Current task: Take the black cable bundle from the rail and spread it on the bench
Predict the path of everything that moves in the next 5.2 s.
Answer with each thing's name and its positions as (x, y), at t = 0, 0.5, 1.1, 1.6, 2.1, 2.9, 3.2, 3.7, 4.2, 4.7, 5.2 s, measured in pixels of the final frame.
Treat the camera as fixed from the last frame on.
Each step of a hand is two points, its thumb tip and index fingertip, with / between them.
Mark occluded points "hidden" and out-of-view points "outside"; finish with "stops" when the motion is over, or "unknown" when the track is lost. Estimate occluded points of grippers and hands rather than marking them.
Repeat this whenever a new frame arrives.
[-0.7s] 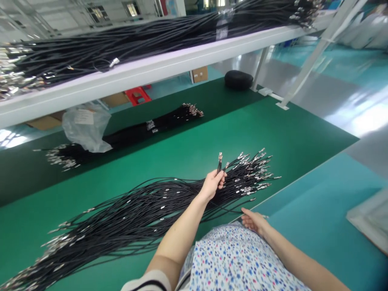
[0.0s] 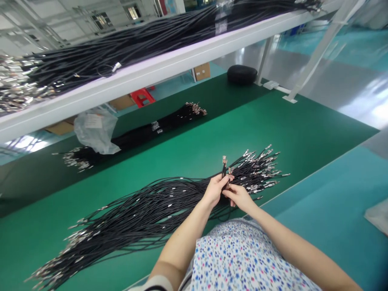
small bunch of black cables with metal ends: (224, 172) (209, 167) (221, 170) (223, 177) (230, 184) (223, 172) (216, 173) (209, 172) (198, 164) (214, 166) (196, 164)
single black cable with metal end: hidden (238, 183) (229, 181) hidden hidden hidden hidden hidden hidden hidden hidden
single black cable with metal end: hidden hidden hidden hidden hidden hidden (252, 170) (246, 172) (233, 172) (224, 169) hidden
left hand: (230, 177)/(232, 179) (215, 169)/(219, 173) (226, 174)/(228, 172) (231, 178)/(230, 183) (238, 188)/(236, 191) (229, 174)/(229, 177) (224, 175)/(225, 178) (217, 172)/(219, 174) (207, 166)/(210, 166) (221, 169)/(222, 170) (198, 164)/(199, 172)
right hand: (223, 193)/(226, 195) (233, 172)/(232, 178) (224, 183)/(225, 186) (227, 185)/(228, 199) (229, 194)/(232, 207) (241, 173)/(239, 170) (251, 167)/(255, 174) (246, 170)/(248, 169) (234, 162)/(233, 161) (222, 163)/(222, 160) (251, 206)/(250, 208)

